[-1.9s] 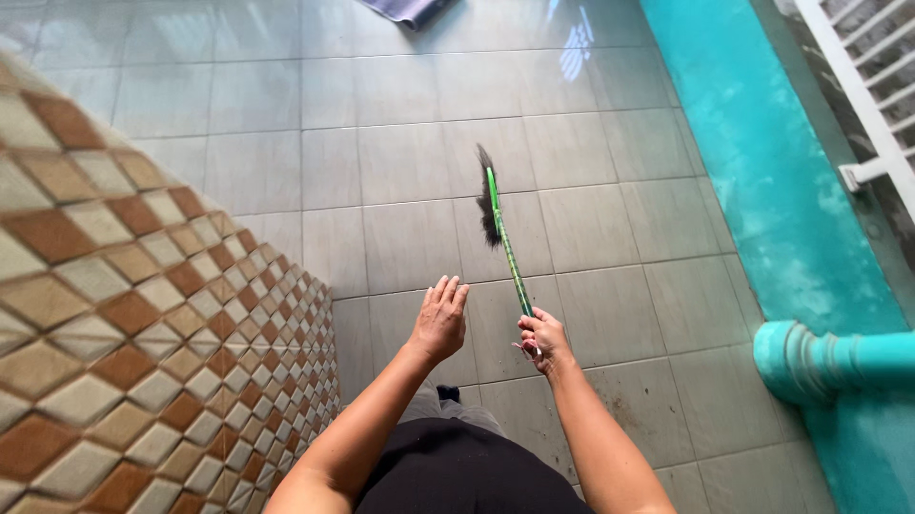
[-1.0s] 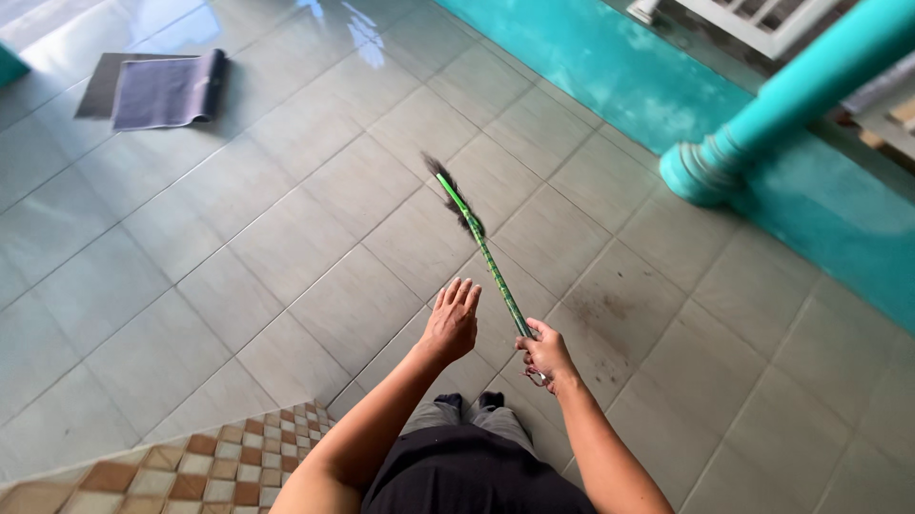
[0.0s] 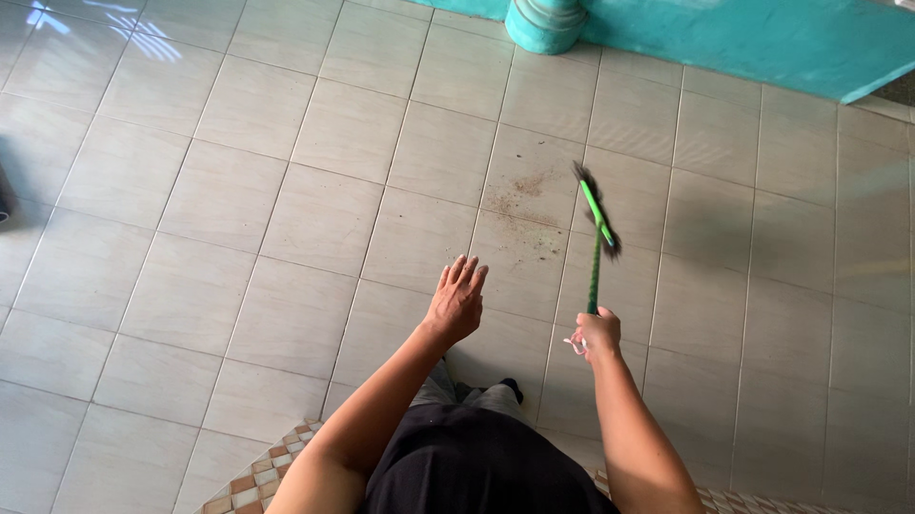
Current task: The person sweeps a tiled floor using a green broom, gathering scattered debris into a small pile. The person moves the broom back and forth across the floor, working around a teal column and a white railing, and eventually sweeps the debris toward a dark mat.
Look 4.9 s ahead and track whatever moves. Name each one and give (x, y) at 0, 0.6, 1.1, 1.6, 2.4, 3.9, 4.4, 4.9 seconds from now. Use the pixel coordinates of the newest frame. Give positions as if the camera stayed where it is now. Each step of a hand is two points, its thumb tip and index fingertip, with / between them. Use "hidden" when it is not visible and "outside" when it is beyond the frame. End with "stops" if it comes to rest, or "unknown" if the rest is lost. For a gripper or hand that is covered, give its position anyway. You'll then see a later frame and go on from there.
green broom with black bristles: (598, 233) (473, 213) (559, 224) (462, 263) (619, 187) (629, 131) (554, 59) (668, 64)
left hand: (476, 298)/(482, 265) (465, 285)/(469, 251) (466, 272)/(469, 239) (454, 274)/(455, 241) (497, 228)/(497, 194) (556, 163)/(552, 132) (575, 144)/(573, 115) (582, 93)/(582, 63)
right hand: (580, 320)/(583, 318) (521, 299)/(518, 297) (544, 298)/(549, 298) (484, 310)/(487, 314) (602, 248)/(609, 248) (628, 176)/(634, 179) (621, 149)/(613, 143) (668, 124)/(670, 128)

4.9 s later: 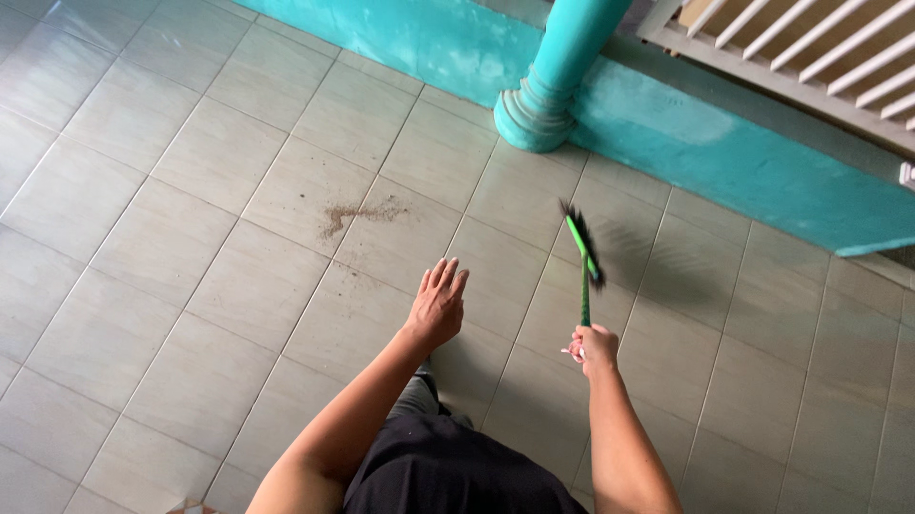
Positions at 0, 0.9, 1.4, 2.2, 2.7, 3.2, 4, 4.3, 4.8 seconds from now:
green broom with black bristles: (586, 261) (561, 141) (570, 170) (512, 108) (407, 150) (395, 56) (335, 95) (322, 48) (418, 36)
left hand: (458, 303)/(464, 270) (485, 212)/(492, 182) (515, 192)/(513, 162) (457, 198)/(443, 171) (407, 174)/(393, 146) (373, 126)/(362, 98) (340, 129)/(328, 104) (343, 109)/(333, 85) (330, 70)/(313, 48)
right hand: (574, 327)/(575, 332) (572, 233)/(578, 225) (571, 216)/(580, 218) (535, 169)/(536, 170) (446, 176)/(451, 179) (453, 124)/(455, 115) (403, 119)/(407, 122) (416, 94)/(417, 93) (428, 64)/(431, 62)

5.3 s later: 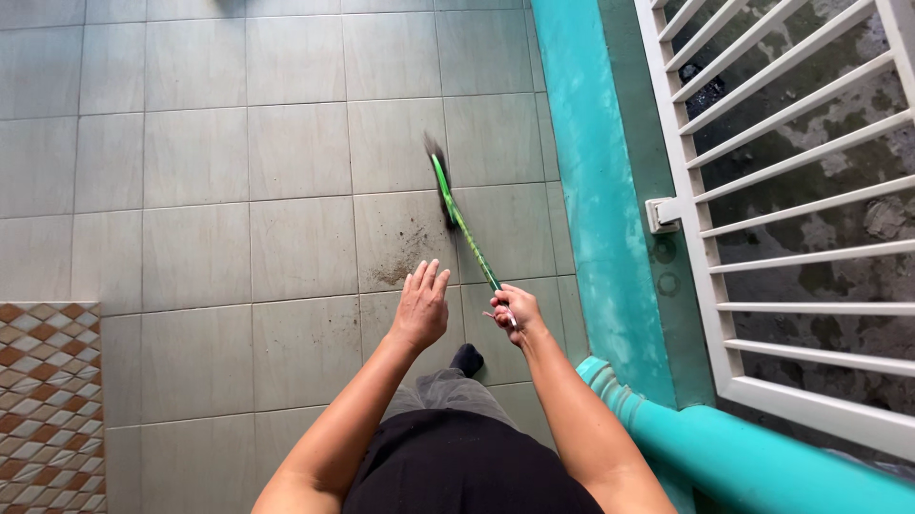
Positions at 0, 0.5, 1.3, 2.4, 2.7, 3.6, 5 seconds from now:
green broom with black bristles: (456, 214) (571, 223) (485, 96) (459, 49) (526, 81) (417, 94) (490, 411)
left hand: (440, 301)/(444, 270) (474, 274)/(478, 245) (484, 159)/(487, 128) (481, 160)/(465, 131) (510, 148)/(491, 121) (493, 217)/(465, 205) (546, 375)/(517, 383)
right hand: (497, 291)/(497, 290) (568, 297)/(575, 289) (536, 177)/(536, 171) (528, 118)/(527, 117) (539, 117)/(544, 119) (500, 144)/(502, 142) (533, 329)/(539, 331)

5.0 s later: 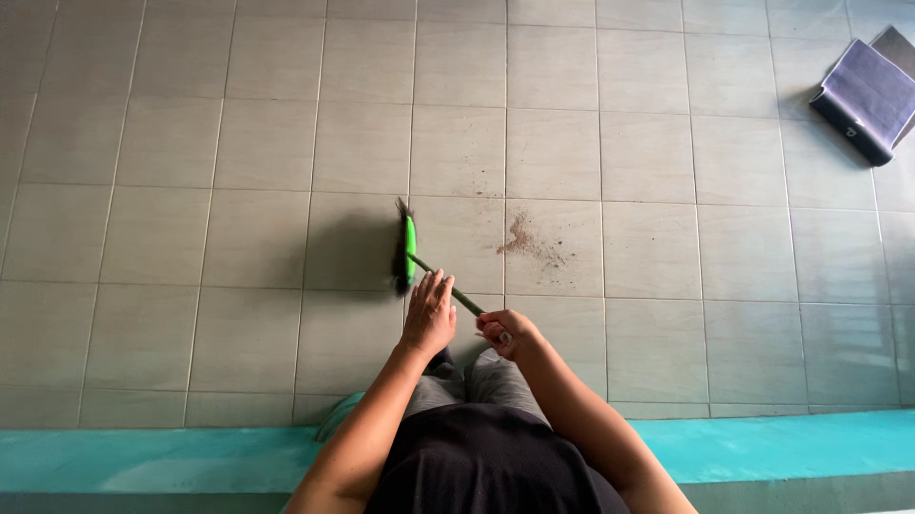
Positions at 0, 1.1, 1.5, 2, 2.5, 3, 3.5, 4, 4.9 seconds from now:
green broom with black bristles: (416, 260) (474, 227) (480, 263) (568, 209) (412, 201) (541, 147) (497, 54) (460, 95) outside
left hand: (452, 307)/(449, 276) (460, 289)/(463, 256) (440, 285)/(441, 251) (433, 282)/(432, 250) (430, 243)/(429, 211) (448, 176)/(447, 144) (458, 130)/(457, 102) (445, 124)/(439, 93) (434, 25)/outside
right hand: (487, 314)/(486, 319) (510, 297)/(505, 298) (518, 314)/(517, 316) (534, 289)/(535, 294) (478, 242)/(476, 244) (544, 192)/(546, 192) (513, 126)/(510, 126) (515, 135)/(516, 137) (477, 57)/(475, 61)

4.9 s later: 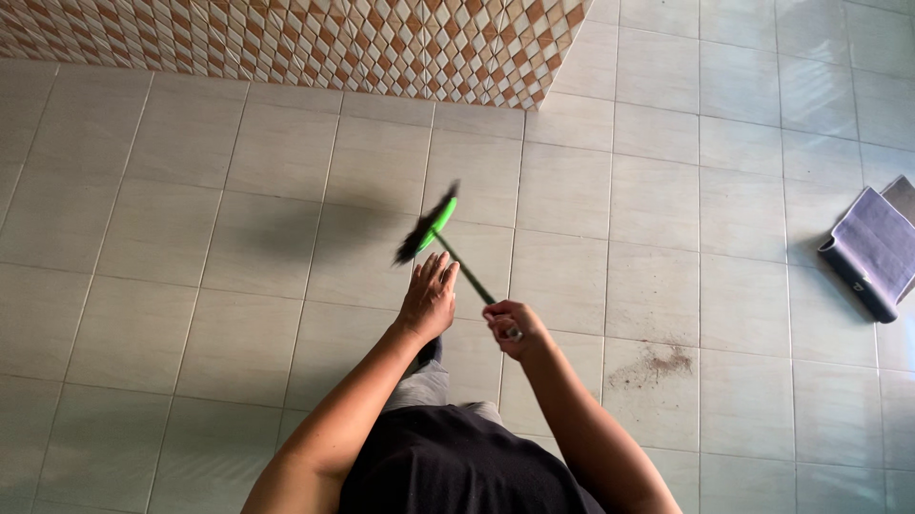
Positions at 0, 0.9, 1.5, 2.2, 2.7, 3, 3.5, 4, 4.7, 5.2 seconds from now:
green broom with black bristles: (439, 237) (566, 175) (540, 179) (649, 99) (614, 125) (695, 130) (634, 2) (700, 68) outside (717, 22)
left hand: (452, 296)/(454, 263) (468, 229)/(477, 199) (520, 178)/(530, 150) (590, 131)/(600, 106) (598, 126)/(608, 98) (602, 114)/(612, 88) (621, 29)/(634, 2) (626, 3)/outside outside outside
right hand: (495, 306)/(492, 311) (550, 250)/(548, 252) (582, 232)/(576, 231) (638, 151)/(636, 152) (644, 182)/(642, 181) (654, 173)/(651, 172) (643, 65)/(643, 65) (668, 107)/(667, 106) (664, 29)/(659, 26) (729, 71)/(724, 67)

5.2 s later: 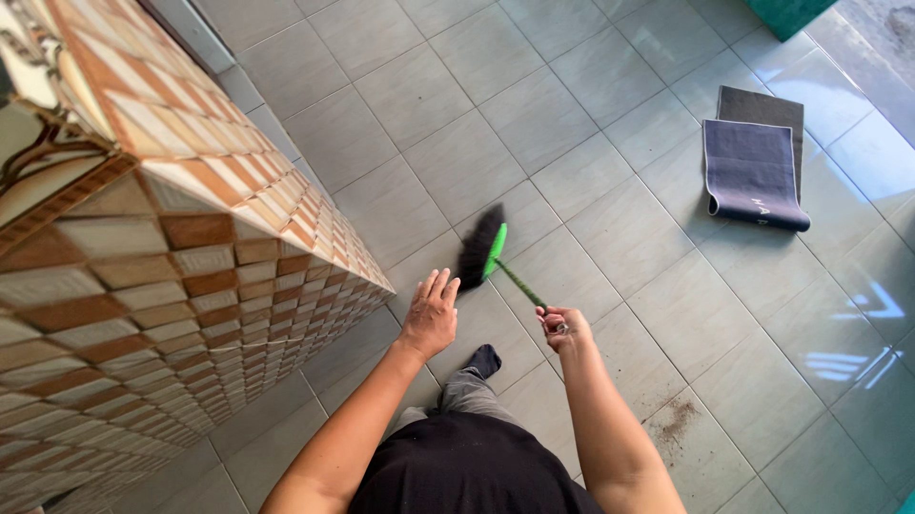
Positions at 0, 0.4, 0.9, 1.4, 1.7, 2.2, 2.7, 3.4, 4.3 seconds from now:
green broom with black bristles: (496, 258) (581, 234) (476, 217) (541, 243) (597, 247) (614, 231) (561, 290) (724, 274) (713, 287)
left hand: (453, 312)/(454, 277) (478, 283)/(481, 251) (501, 262)/(506, 230) (516, 268)/(524, 239) (533, 273)/(546, 244) (560, 278)/(578, 250) (583, 288)/(604, 263) (627, 294)/(650, 274) (688, 250)/(721, 247)
right hand: (545, 305)/(538, 307) (545, 282)/(546, 285) (525, 268)/(520, 271) (606, 294)/(598, 294) (622, 299)/(616, 297) (606, 303)/(603, 312) (596, 338)/(593, 340) (674, 344)/(674, 348) (675, 316)/(673, 315)

